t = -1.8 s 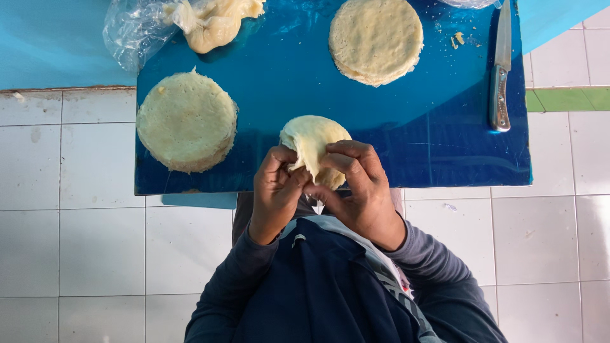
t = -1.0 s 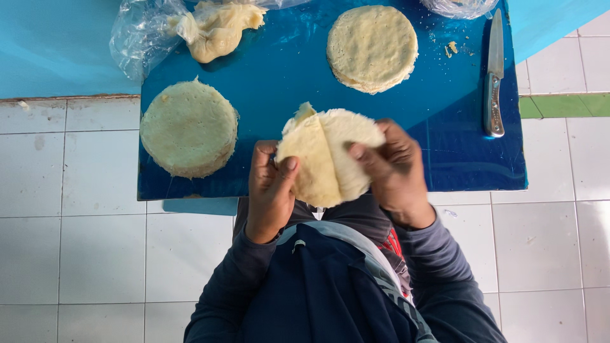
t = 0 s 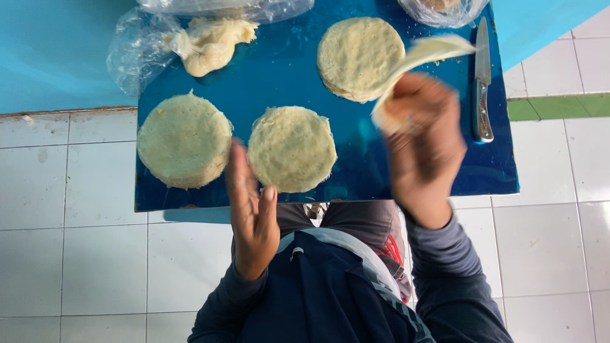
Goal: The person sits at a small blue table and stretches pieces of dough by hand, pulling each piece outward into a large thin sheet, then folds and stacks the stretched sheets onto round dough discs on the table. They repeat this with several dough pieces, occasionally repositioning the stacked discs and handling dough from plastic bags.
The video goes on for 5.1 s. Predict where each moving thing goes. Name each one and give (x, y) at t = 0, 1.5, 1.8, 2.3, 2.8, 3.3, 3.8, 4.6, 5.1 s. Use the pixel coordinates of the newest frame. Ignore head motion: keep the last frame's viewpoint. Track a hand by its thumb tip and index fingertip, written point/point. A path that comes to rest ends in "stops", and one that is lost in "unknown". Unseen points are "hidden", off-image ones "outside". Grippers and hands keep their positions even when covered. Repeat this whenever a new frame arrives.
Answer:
thin round dough sheet: (415, 65) (290, 173) (290, 152) (300, 159) (299, 172) (305, 163) (312, 174) (305, 190) (287, 184)
left hand: (266, 186)/(247, 147) (264, 183)/(280, 179) (288, 175)/(289, 172) (308, 190)/(302, 183) (303, 199)/(291, 191) (314, 205)/(302, 202) (321, 199)/(309, 188) (299, 172)/(303, 169) (262, 167)/(268, 170)
right hand: (384, 131)/(390, 118) (296, 197)/(302, 173) (302, 185)/(307, 165) (315, 192)/(317, 185) (322, 182)/(320, 179) (308, 199)/(318, 185) (324, 197)/(327, 188) (352, 169)/(341, 165) (357, 152)/(347, 156)

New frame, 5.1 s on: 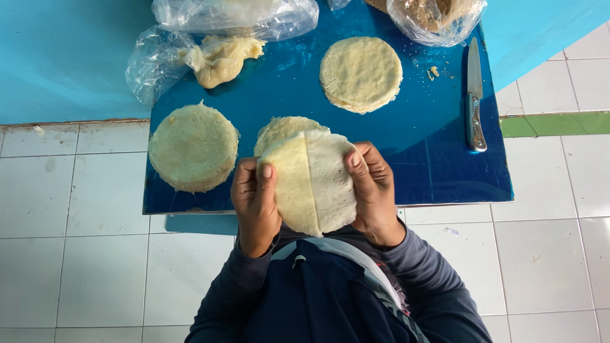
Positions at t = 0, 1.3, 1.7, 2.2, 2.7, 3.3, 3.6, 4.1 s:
thin round dough sheet: (289, 186) (264, 172) (268, 168) (283, 158) (280, 160) (288, 163) stops
thin round dough sheet: (333, 181) (352, 66) (352, 64) (338, 75) stops
left hand: (266, 169)/(272, 172) (239, 165)/(247, 165) (247, 162)/(257, 157) (261, 169)/(276, 148) (287, 183)/(280, 155) (296, 194)/(291, 174) (295, 199)/(289, 179) (289, 197)/(283, 184)
right hand: (354, 156)/(345, 160) (343, 80)/(344, 74) (330, 96)/(334, 77) (289, 197)/(290, 158) (300, 195)/(299, 181) (310, 191)/(304, 188) (307, 194)/(302, 192) (295, 195)/(298, 190)

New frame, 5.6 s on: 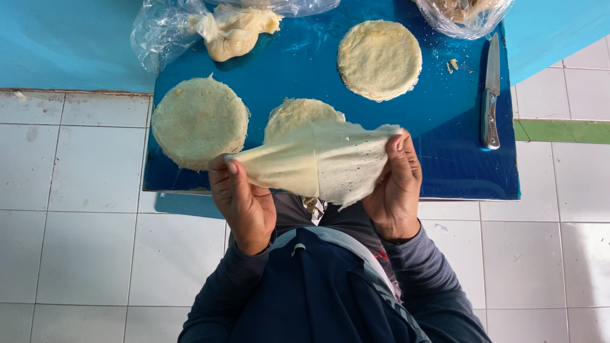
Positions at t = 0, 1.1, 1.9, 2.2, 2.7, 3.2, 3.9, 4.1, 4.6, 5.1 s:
thin round dough sheet: (274, 167) (269, 152) (289, 123) (402, 100) (480, 62) (452, 54) (436, 41) (429, 43) (397, 22) (397, 22)
layered round dough sheets: (303, 119) (303, 119) (303, 119) (303, 119) (303, 119) (303, 119) (303, 119) (303, 119) (324, 129) (328, 124)
thin round dough sheet: (355, 162) (402, 14) (388, 42) (388, 42) (388, 42) hidden hidden hidden hidden hidden
left hand: (230, 168)/(234, 158) (241, 153)/(245, 151) (268, 144)/(268, 139) (326, 140)/(323, 129) (364, 61)/(359, 55) (399, 17)/(395, 13) (392, 9)/(387, 0) (387, 10)/(379, 0) (294, 102)/(277, 90) (298, 103)/(287, 97)
right hand: (400, 138)/(389, 137) (387, 51)/(384, 45) (367, 83)/(370, 61) (400, 123)/(365, 72) (406, 69)/(401, 61) (424, 26)/(419, 29) (407, 25)/(413, 14) (412, 27)/(420, 11) (329, 128)/(332, 97) (332, 95)/(337, 85)

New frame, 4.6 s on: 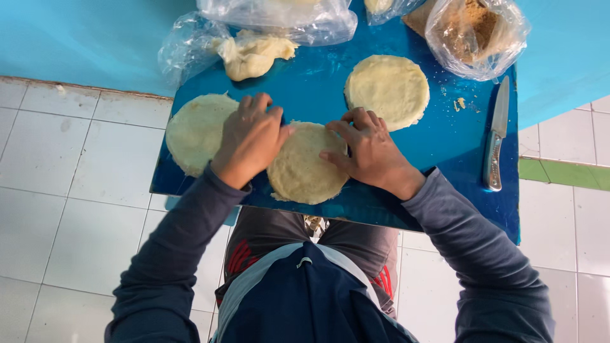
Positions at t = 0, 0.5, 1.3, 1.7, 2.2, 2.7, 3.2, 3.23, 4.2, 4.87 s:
layered round dough sheets: (307, 163) (312, 155) (302, 130) (302, 130) (300, 141) (319, 139) (345, 119) (347, 117) (287, 152) (322, 170)
thin round dough sheet: hidden hidden hidden hidden hidden (279, 144) (277, 160) (277, 161) hidden (265, 177)
left hand: (294, 128)/(280, 116) (296, 131)/(288, 123) (290, 141)/(289, 136) (287, 143)/(284, 131) (285, 147)/(284, 141) (274, 154)/(258, 137) (261, 175)/(254, 165) (260, 176)/(254, 166) (237, 140)/(287, 131) (309, 172)/(339, 165)
right hand: (326, 156)/(330, 127) (330, 126)/(336, 116) (301, 156)/(307, 140) (309, 154)/(307, 148) (305, 171)/(301, 153) (329, 124)/(329, 120) (378, 84)/(376, 78) (380, 83)/(378, 77) (318, 214)/(316, 192) (328, 196)/(332, 189)

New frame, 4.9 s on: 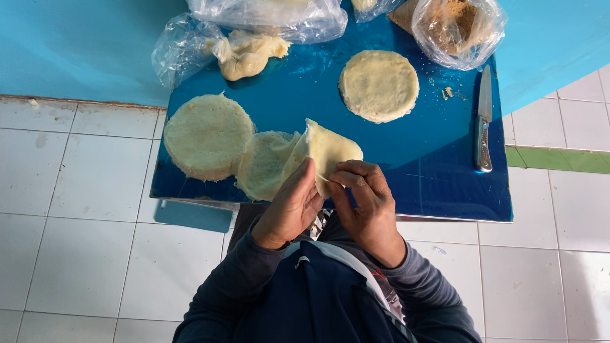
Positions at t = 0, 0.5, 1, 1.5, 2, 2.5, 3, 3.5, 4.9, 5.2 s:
layered round dough sheets: (327, 155) (329, 178) (335, 177) (332, 197) (306, 189) (297, 187) (280, 178) (250, 190) (305, 166) (306, 170)
thin round dough sheet: hidden hidden hidden (347, 195) (345, 188) (358, 189) (373, 186) (460, 22) (376, 87) (376, 87)
left hand: (310, 162)/(337, 154) (323, 186)/(330, 178) (332, 200)/(329, 191) (320, 197)/(316, 184) (295, 184)/(293, 179) (265, 179)/(273, 167) (232, 174)/(236, 160) (211, 181)/(213, 161) (280, 168)/(293, 150) (268, 171)/(296, 143)
right hand: (330, 184)/(335, 176) (353, 184)/(349, 181) (330, 200)/(342, 193) (352, 194)/(358, 184) (367, 192)/(362, 184) (386, 185)/(376, 173) (431, 169)/(416, 159) (449, 46)/(443, 45) (310, 191)/(307, 168) (304, 212)/(308, 183)

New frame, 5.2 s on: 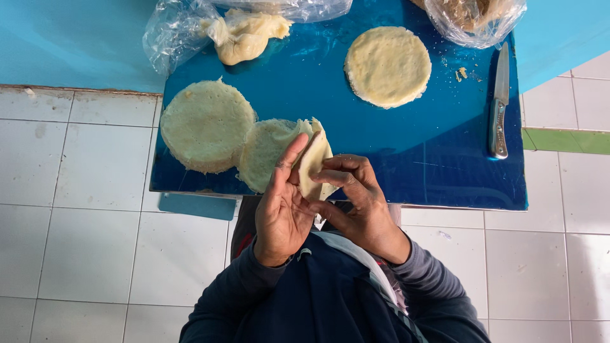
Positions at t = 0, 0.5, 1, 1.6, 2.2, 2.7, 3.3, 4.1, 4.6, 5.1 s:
layered round dough sheets: (315, 164) (323, 200) (334, 190) (328, 200) (331, 200) (332, 205) (335, 177) (336, 181) (330, 186) (324, 196)
left hand: (273, 166)/(303, 135) (312, 195)/(306, 143) (308, 205)/(312, 169) (312, 202)/(312, 194) (317, 200)/(316, 195) (315, 205)/(313, 202) (314, 171)/(307, 167) (316, 187)/(316, 169) (309, 181)/(301, 177) (310, 183)/(302, 172)
right hand: (313, 209)/(317, 178) (326, 197)/(342, 149) (357, 169)/(359, 163) (327, 204)/(343, 181) (344, 193)/(344, 186) (336, 191)/(345, 183) (369, 164)/(372, 152) (369, 182)/(371, 174) (386, 190)/(380, 172) (339, 208)/(340, 178)

